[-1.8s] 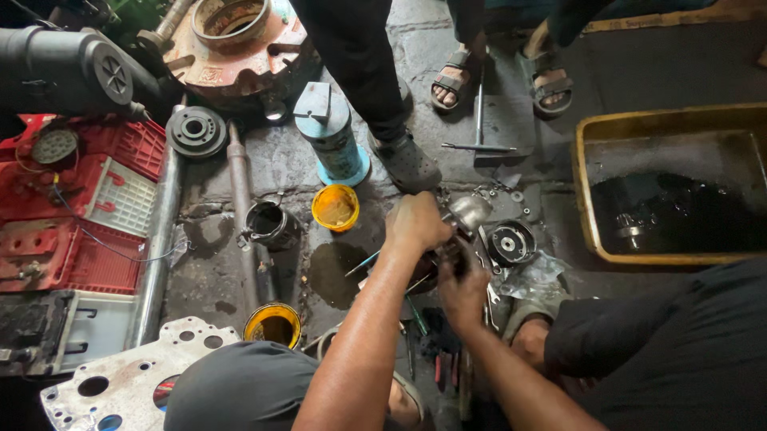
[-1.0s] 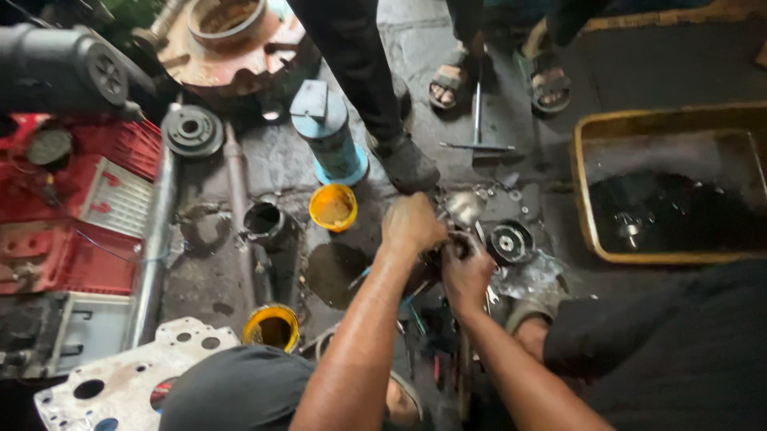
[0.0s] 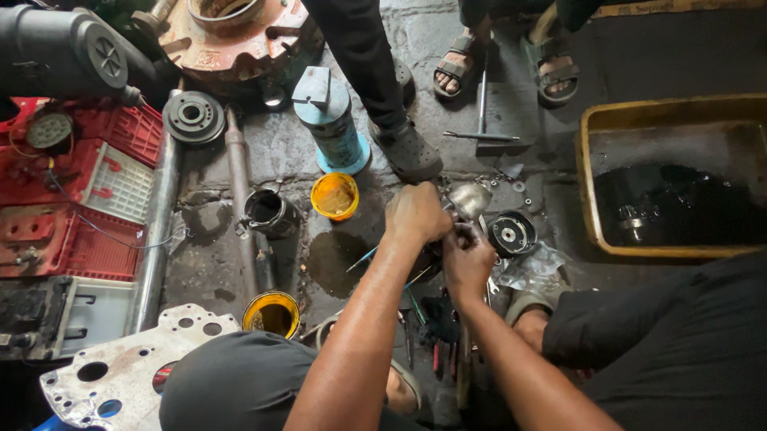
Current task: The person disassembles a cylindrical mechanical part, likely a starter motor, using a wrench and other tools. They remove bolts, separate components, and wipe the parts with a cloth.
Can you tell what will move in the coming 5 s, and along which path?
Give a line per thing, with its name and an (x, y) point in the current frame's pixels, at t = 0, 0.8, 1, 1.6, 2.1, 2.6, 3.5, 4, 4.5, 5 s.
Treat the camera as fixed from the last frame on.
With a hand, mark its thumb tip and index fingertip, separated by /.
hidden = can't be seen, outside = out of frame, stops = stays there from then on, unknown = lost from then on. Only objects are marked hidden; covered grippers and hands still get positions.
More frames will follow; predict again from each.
long combination wrench: (484, 230) (484, 230) (484, 230) (484, 230) (484, 230) (484, 230) (484, 230) (480, 257) (497, 234) (533, 206)
left hand: (441, 214)/(430, 207) (439, 215)/(430, 207) (443, 213)/(429, 206) (440, 215)/(429, 207) (443, 216)/(434, 208) (443, 218)/(432, 211) (445, 223)/(435, 214) (451, 216)/(435, 211) stops
right hand: (449, 231)/(453, 231) (456, 224)/(455, 226) (455, 223)/(455, 226) (450, 224)/(453, 224) (453, 230)/(457, 225) (458, 222)/(456, 227) (548, 216)/(542, 222) (477, 282)/(489, 284) (490, 253)/(489, 250) (528, 207)/(519, 206)

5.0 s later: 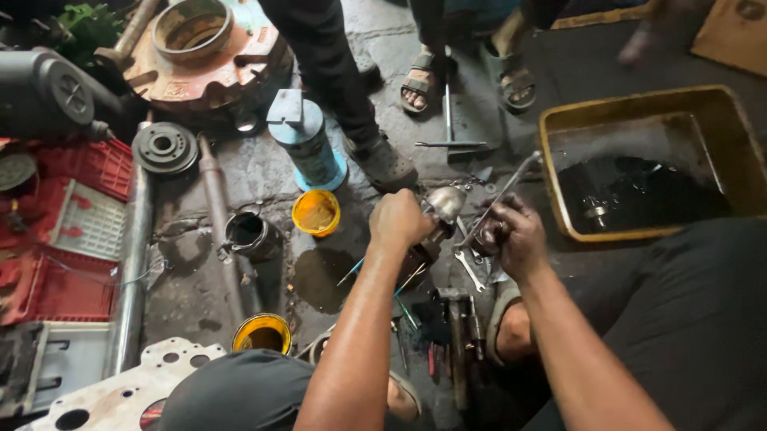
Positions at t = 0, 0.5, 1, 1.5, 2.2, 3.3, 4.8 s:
starter motor assembly: (429, 227) (421, 235) (418, 242) (420, 241) (423, 236) (424, 242) (420, 234)
long combination wrench: (499, 200) (475, 216) (442, 215) (475, 207) (458, 207) (482, 231) (464, 214)
left hand: (432, 219)/(412, 213) (421, 209)/(416, 207) (418, 213)/(410, 212) (430, 216)/(419, 213) stops
right hand: (497, 205)/(489, 205) (494, 198)/(470, 217) (447, 210)/(430, 226) (516, 185)/(487, 207) (457, 220)/(453, 221) (471, 218)/(465, 232) (459, 219)/(457, 225)

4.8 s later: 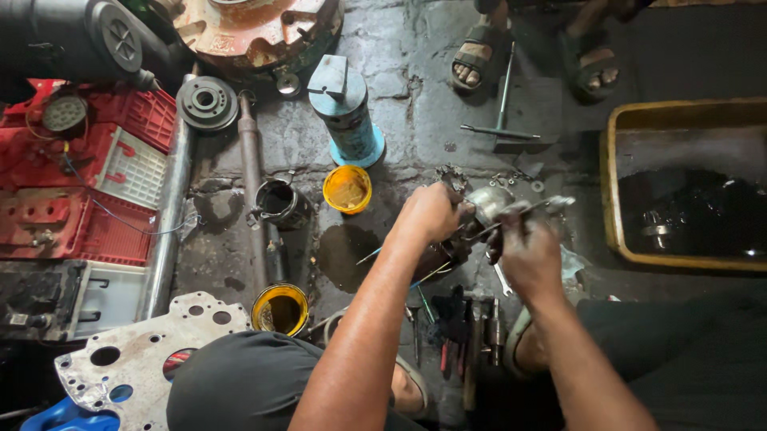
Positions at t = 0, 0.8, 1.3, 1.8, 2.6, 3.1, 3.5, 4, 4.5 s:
long combination wrench: (519, 215) (531, 204) (477, 244) (538, 211) (539, 212) (497, 219) (527, 208) (512, 217) (535, 201)
left hand: (471, 209)/(458, 208) (473, 210)/(459, 207) (470, 208)/(458, 204) (471, 206)/(457, 204) (471, 208)/(462, 204) (472, 211)/(459, 210) (475, 216)/(464, 209) (458, 243)/(457, 200) (480, 243)/(454, 174)
right hand: (506, 215)/(502, 222) (532, 188)/(520, 206) (464, 236)/(466, 233) (528, 207)/(514, 219) (524, 212)/(513, 222) (482, 229)/(480, 223) (521, 202)/(514, 206) (506, 218)/(502, 216) (573, 182)/(531, 211)

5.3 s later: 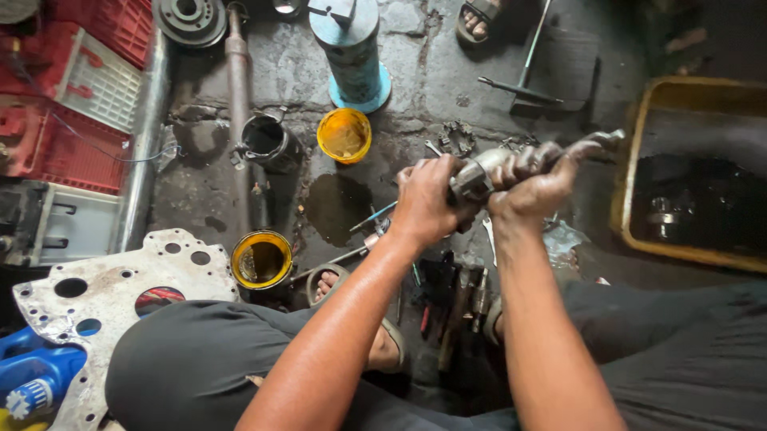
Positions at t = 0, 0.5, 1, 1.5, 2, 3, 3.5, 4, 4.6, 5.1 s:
starter motor assembly: (455, 192) (457, 190) (456, 188) (454, 189) (456, 187) (450, 187) (444, 210) (417, 221) (440, 193) (430, 195)
long combination wrench: (551, 162) (555, 157) (561, 154) (556, 175) (562, 165) hidden hidden hidden hidden (423, 137)
left hand: (475, 205)/(460, 171) (470, 205)/(459, 167) (468, 205)/(456, 170) (469, 211)/(454, 170) (465, 204)/(454, 172) (472, 212)/(446, 172) (435, 153)/(442, 162) (318, 224)/(352, 234) (341, 176)/(317, 167) (452, 210)/(369, 136)
right hand: (595, 150)/(544, 173) (643, 123)/(576, 158) (655, 135)/(594, 156) (632, 140)/(586, 155) (649, 132)/(591, 152) (580, 202)/(554, 213) (477, 203)/(478, 164) (444, 199)/(436, 172) (472, 164)/(474, 157) (474, 194)/(472, 173)

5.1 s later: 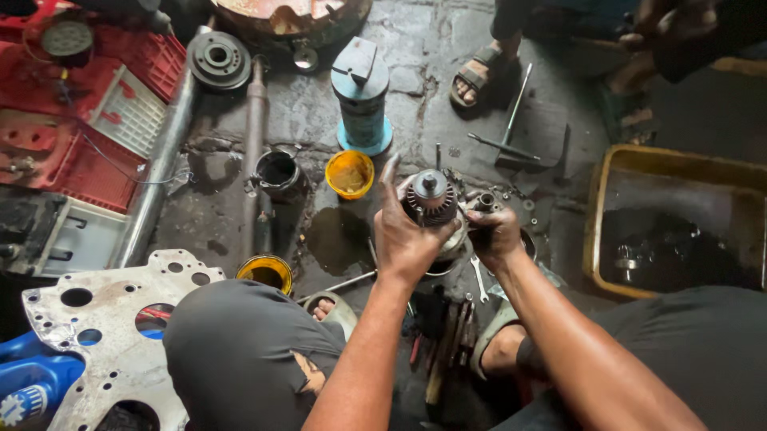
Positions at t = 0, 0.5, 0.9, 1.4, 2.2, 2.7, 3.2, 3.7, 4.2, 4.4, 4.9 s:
starter motor assembly: (437, 210) (448, 220) (460, 206) (468, 207) (466, 211) (456, 228) (445, 231) (442, 232) (450, 241) (450, 241) (467, 266)
left hand: (460, 218)/(395, 155) (469, 252)/(422, 178) (488, 215)/(459, 186) (500, 185)/(446, 185) (482, 226)/(445, 184) (477, 253)/(436, 203) (453, 273)/(407, 204) (432, 269)/(414, 192) (405, 293)/(391, 285) (400, 277)/(385, 274) (269, 216)/(261, 218)
right hand: (472, 213)/(469, 197) (473, 220)/(468, 209) (490, 195)/(479, 190) (483, 192)/(468, 190) (484, 203)/(471, 185) (467, 213)/(458, 205) (469, 231)/(467, 211) (489, 261)/(485, 232) (479, 285)/(485, 288) (477, 287)/(482, 291) (478, 280)/(481, 276)

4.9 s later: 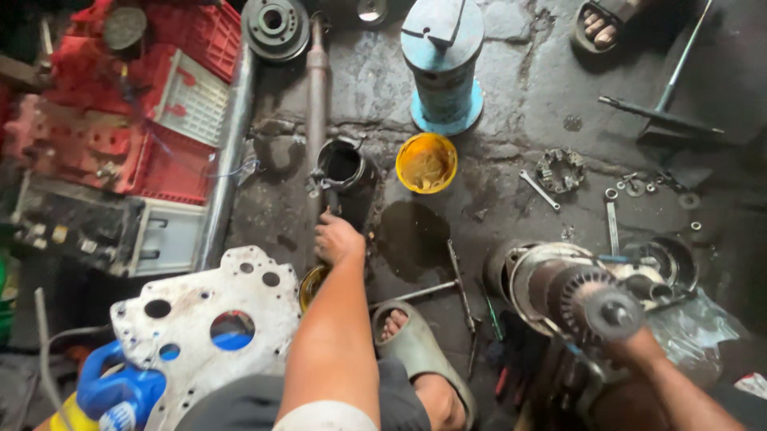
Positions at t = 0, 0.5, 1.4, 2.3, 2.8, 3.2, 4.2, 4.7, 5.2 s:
starter motor assembly: (575, 299) (577, 314) (566, 353) stops
cylindrical metal solenoid: (332, 239) (333, 239) (399, 334) (257, 264) (236, 274) (225, 288) (221, 262) (222, 258) (218, 248)
thin dark screwdriver: (472, 347) (472, 347) (472, 347) (472, 347) hidden hidden (146, 276) (168, 243) (150, 240)
left hand: (334, 221)/(327, 222) (354, 231)/(328, 216) (405, 368)/(366, 279) (203, 273)/(285, 235) (171, 273)/(228, 243) (159, 278)/(217, 254) (178, 274)/(194, 232) (176, 271)/(191, 229) (171, 269)/(181, 223)
right hand: (591, 324)/(596, 317) (556, 328)/(563, 301) outside/(459, 430) (455, 334)/(460, 312) (371, 338)/(373, 327) (362, 327)/(373, 325) outside/(77, 273) outside/(191, 249) (14, 284)/(181, 264)

